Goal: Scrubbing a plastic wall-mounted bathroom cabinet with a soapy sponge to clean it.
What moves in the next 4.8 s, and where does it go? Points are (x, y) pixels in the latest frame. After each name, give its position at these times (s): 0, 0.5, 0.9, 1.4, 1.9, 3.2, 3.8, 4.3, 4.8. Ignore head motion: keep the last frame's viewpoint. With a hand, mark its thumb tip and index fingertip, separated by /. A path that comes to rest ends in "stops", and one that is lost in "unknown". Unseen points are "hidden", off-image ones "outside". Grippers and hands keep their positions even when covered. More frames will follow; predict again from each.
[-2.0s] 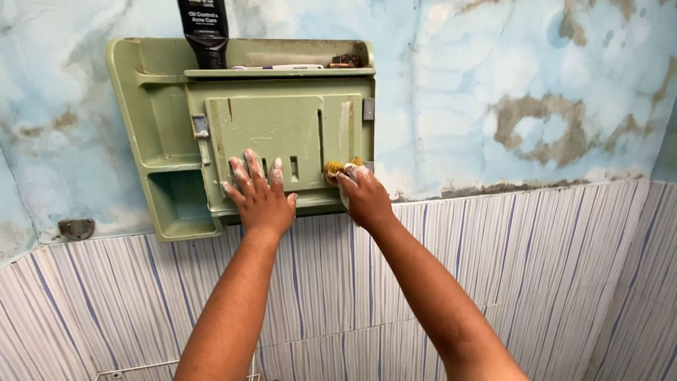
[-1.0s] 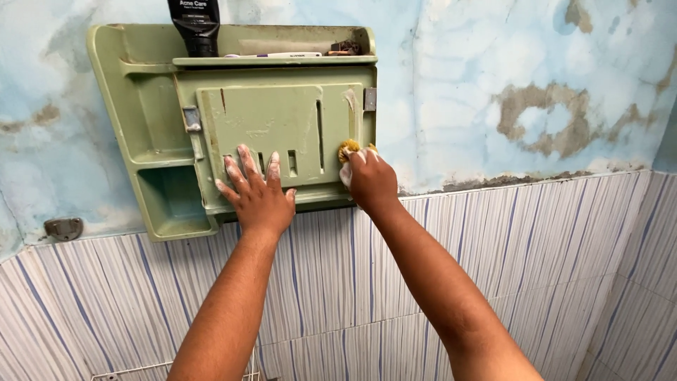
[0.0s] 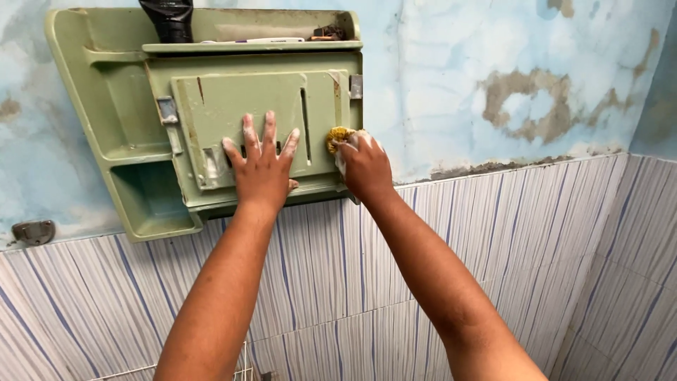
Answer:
yellow soapy sponge: (341, 139) (330, 129) (332, 111) (342, 129) (356, 125) (355, 133) (341, 90) (351, 145) (363, 136)
left hand: (295, 186)/(295, 135) (303, 175)/(297, 132) (302, 175)/(295, 133) (302, 175)/(293, 135) (297, 181)/(293, 141) (320, 178)/(308, 129) (317, 178)/(307, 129) (316, 180)/(309, 138) (315, 179)/(310, 146)
right hand: (341, 151)/(342, 149) (329, 145)/(329, 133) (334, 125)/(333, 117) (342, 141)/(342, 134) (348, 141)/(356, 141) (353, 146)/(355, 140) (337, 110)/(339, 103) (351, 160)/(351, 155) (362, 151)/(363, 148)

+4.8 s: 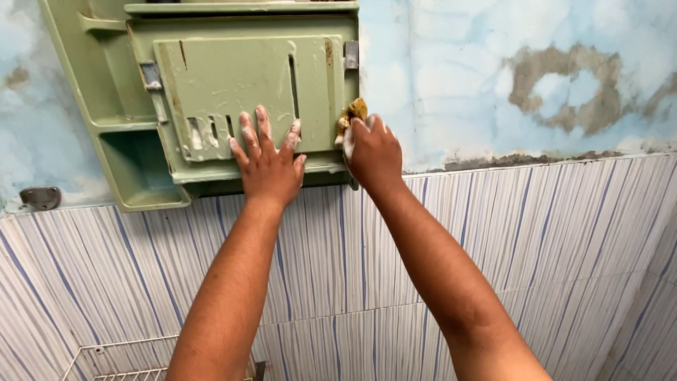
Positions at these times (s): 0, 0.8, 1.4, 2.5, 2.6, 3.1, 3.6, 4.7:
yellow soapy sponge: (354, 114) (354, 134) (321, 152) (330, 153) (315, 158) (327, 156) (249, 163) (256, 163)
left hand: (303, 160)/(298, 124) (307, 161)/(296, 130) (301, 168)/(296, 137) (289, 175)/(292, 145) (289, 176)/(293, 145) (244, 190)/(246, 166) (221, 188)/(224, 173) (216, 183)/(214, 185)
right hand: (352, 131)/(355, 128) (345, 149)/(354, 154) (306, 173)/(312, 167) (338, 174)/(331, 163) (325, 181)/(315, 167) (324, 180)/(324, 166) (258, 193)/(249, 174) (264, 190)/(255, 175)

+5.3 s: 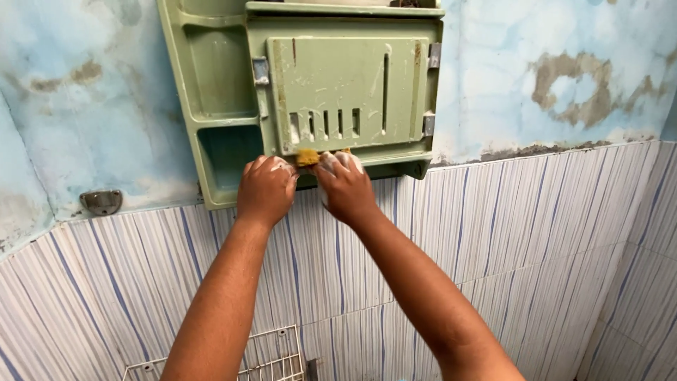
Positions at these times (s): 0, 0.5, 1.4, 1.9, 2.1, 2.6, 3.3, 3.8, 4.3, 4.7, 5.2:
yellow soapy sponge: (312, 158) (402, 147) (268, 158) (267, 133) (268, 149) (270, 152) (272, 158) (272, 154) (273, 139) (270, 115) (273, 141)
left hand: (295, 179)/(291, 175) (302, 173)/(293, 176) (274, 181)/(263, 158) (267, 187)/(263, 157) (268, 184)/(263, 158) (271, 178)/(262, 160) (276, 182)/(265, 164) (271, 183)/(261, 158) (276, 182)/(263, 144) (276, 184)/(267, 166) (272, 189)/(263, 148)
right hand: (324, 178)/(316, 169) (404, 164)/(404, 162) (275, 171)/(274, 168) (267, 153)/(270, 153) (267, 165)/(271, 167) (269, 172)/(273, 169) (275, 182)/(276, 174) (282, 176)/(279, 166) (280, 157)/(276, 149) (271, 136)/(273, 131) (267, 170)/(277, 152)

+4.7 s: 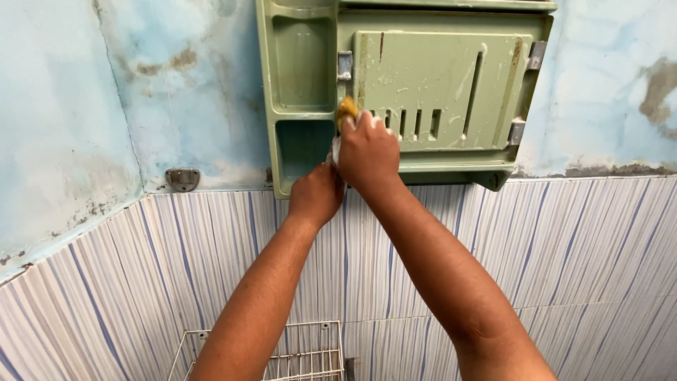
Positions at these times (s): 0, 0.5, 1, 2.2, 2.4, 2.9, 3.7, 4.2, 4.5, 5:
yellow soapy sponge: (348, 110) (346, 137) (349, 112) (344, 151) (362, 158) (364, 161) (327, 129) (329, 120) (325, 160) (326, 152)
left hand: (342, 180)/(335, 161) (341, 184)/(336, 143) (342, 185)/(334, 152) (340, 180)/(332, 143) (344, 183)/(334, 142) (344, 184)/(333, 142) (337, 185)/(329, 173) (340, 187)/(332, 184) (330, 185)/(326, 187) (331, 181)/(327, 188)
right hand: (347, 131)/(349, 127) (337, 165)/(349, 148) (341, 134)/(350, 133) (349, 171)/(345, 166) (369, 173)/(368, 165) (365, 183)/(364, 172) (335, 141)/(336, 145) (338, 133)/(336, 136) (333, 170)/(336, 172) (332, 157)/(332, 160)

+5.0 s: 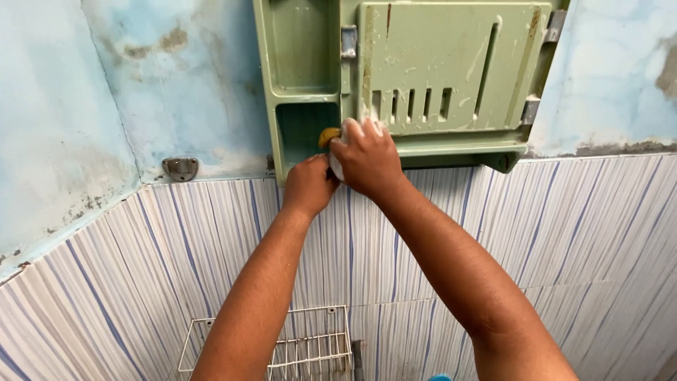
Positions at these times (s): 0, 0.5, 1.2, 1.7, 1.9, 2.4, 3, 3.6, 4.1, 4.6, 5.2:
yellow soapy sponge: (330, 138) (360, 146) (360, 157) (368, 151) (357, 141) (352, 150) (354, 145) (350, 141) (379, 143) (411, 148) (422, 148)
left hand: (335, 168)/(331, 176) (347, 176)/(336, 168) (344, 174)/(336, 152) (346, 165)/(335, 150) (342, 167)/(335, 150) (345, 166)/(335, 150) (347, 165)/(336, 151) (344, 166)/(331, 152) (343, 168)/(339, 156) (343, 169)/(347, 153) (345, 171)/(350, 155)
right hand: (337, 142)/(336, 146) (370, 153)/(362, 143) (352, 154)/(349, 149) (355, 154)/(358, 152) (352, 139)/(351, 136) (352, 145)/(353, 138) (352, 128)/(360, 135) (351, 123)/(351, 131) (380, 152)/(377, 149) (367, 162)/(356, 150) (377, 149)/(376, 150)

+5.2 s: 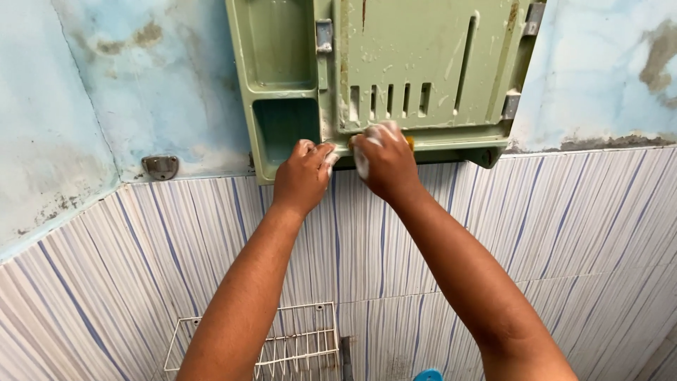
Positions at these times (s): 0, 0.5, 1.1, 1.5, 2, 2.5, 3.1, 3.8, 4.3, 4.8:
yellow soapy sponge: (402, 142) (377, 143) (376, 142) (349, 103) (346, 97) (345, 127) (350, 123) (349, 139) (345, 149) (348, 137)
left hand: (327, 166)/(332, 150) (327, 163)/(331, 149) (328, 165)/(331, 150) (331, 149)/(334, 135) (331, 157)/(334, 142) (331, 158)/(336, 139) (333, 153)/(335, 135) (337, 148)/(338, 127) (334, 154)/(340, 126) (339, 156)/(340, 126)
right hand: (358, 144)/(356, 145) (372, 151)/(369, 142) (381, 147)/(379, 143) (358, 112)/(352, 107) (354, 103)/(350, 99) (355, 129)/(347, 129) (354, 125)/(354, 117) (362, 96)/(357, 97) (358, 132)/(358, 119) (357, 111)/(359, 109)

